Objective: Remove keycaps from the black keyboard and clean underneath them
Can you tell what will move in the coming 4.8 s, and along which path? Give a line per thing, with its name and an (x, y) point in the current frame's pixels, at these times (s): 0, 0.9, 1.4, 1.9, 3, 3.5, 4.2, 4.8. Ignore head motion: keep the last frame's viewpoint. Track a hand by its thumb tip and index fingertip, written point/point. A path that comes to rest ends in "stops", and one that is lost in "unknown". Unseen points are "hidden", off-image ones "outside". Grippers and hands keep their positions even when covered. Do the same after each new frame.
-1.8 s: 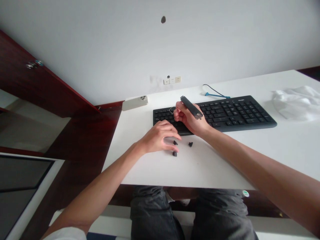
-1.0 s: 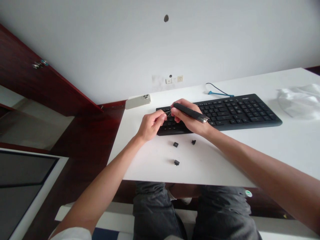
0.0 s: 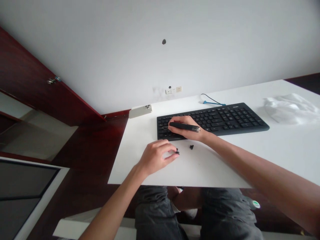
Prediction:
black keycap puller: (184, 127) (181, 137) (180, 141) (183, 138) (179, 139) (173, 134) (173, 122) (174, 127)
left hand: (174, 150)/(174, 151) (161, 137)/(164, 120) (160, 135)/(165, 120) (161, 137)/(164, 120) (159, 139)/(163, 122) (161, 137)/(164, 123) (161, 137)/(163, 126) (161, 137)/(161, 132)
right hand: (170, 127)/(171, 129) (168, 139)/(165, 138) (166, 138)/(167, 141) (169, 139)/(167, 141) (164, 136)/(166, 140) (161, 137)/(165, 138) (160, 130)/(161, 129) (161, 133)/(161, 132)

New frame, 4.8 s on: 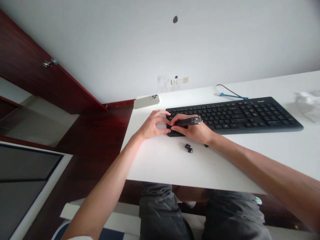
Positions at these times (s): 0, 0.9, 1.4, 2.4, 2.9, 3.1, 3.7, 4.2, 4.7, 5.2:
black keycap puller: (187, 121) (195, 116) (193, 120) (194, 124) (199, 131) (197, 138) (200, 136) (198, 126) (196, 135) (192, 139)
right hand: (172, 127)/(171, 126) (175, 122)/(177, 121) (176, 123)/(177, 123) (177, 126)/(176, 123) (181, 132)/(179, 135) (182, 136)/(179, 139) (185, 134)/(180, 137) (180, 130)/(180, 132) (182, 133)/(177, 136) (181, 134)/(176, 137)

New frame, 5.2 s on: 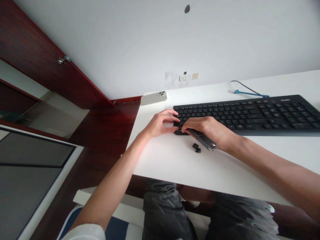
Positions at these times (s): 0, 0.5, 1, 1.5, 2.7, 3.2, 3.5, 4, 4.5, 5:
black keycap puller: (201, 139) (196, 128) (197, 123) (195, 117) (200, 120) (201, 122) (201, 122) (201, 123) (216, 116) (201, 105)
black keycap: (217, 146) (217, 146) (217, 146) (217, 146) (217, 146) (209, 147) stops
left hand: (177, 127)/(179, 123) (174, 127)/(180, 124) (176, 126)/(178, 126) (177, 123)/(178, 124) (184, 130)/(182, 127) (184, 130)/(183, 127) (184, 130)/(184, 127) (185, 130)/(183, 128) (185, 130)/(183, 127) (182, 131)/(180, 127)
right hand: (190, 132)/(184, 136) (186, 128)/(181, 129) (183, 126)/(181, 128) (181, 124)/(180, 124) (183, 126)/(183, 125) (182, 126)/(184, 125) (182, 127)/(184, 126) (184, 126)/(184, 125) (193, 115)/(196, 114) (205, 116)/(201, 115)

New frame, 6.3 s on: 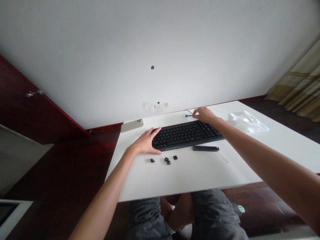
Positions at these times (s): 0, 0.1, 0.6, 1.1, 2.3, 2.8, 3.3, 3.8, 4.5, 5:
small blue brush: (191, 115) (196, 112) (191, 106) (167, 127) (165, 135) (164, 134) (162, 137) (162, 135) (163, 135) (165, 133)
black keyboard: (189, 135) (189, 135) (192, 127) stops
left hand: (160, 154)/(160, 128) (160, 154)/(160, 128) (168, 147)/(164, 122) (154, 124)/(155, 121) stops
right hand: (195, 116)/(193, 116) (198, 114)/(196, 114) (190, 106)/(190, 107) (166, 126)/(166, 131) (165, 134)/(162, 140) (165, 132)/(161, 138) (164, 137)/(160, 141) (163, 135)/(161, 139) (164, 134)/(161, 139) (166, 134)/(163, 139)

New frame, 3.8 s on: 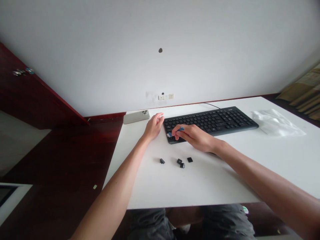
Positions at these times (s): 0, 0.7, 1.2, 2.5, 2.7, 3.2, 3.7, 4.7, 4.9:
small blue brush: (176, 132) (177, 132) (179, 130) (180, 133) (180, 132) (183, 129) (183, 129) (185, 127) (186, 126)
right hand: (177, 132)/(173, 136) (178, 131)/(173, 136) (181, 132)/(176, 136) (182, 131)/(178, 138) (182, 131)/(178, 138) (184, 128)/(187, 137) (185, 126)/(187, 136) stops

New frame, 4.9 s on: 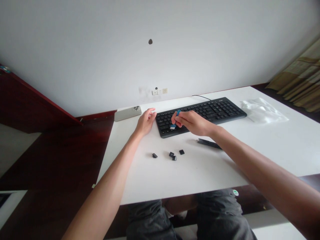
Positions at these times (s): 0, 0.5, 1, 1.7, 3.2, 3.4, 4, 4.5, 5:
small blue brush: (175, 119) (175, 120) (173, 121) (171, 122) (171, 125) (169, 126) (172, 122) (173, 121) (175, 120)
right hand: (175, 118)/(179, 127) (175, 118)/(177, 128) (174, 119)/(172, 128) (172, 121)/(170, 130) (171, 124)/(174, 133) (170, 125)/(173, 134) (172, 121)/(175, 131) (173, 118)/(175, 128) (175, 116)/(177, 125)

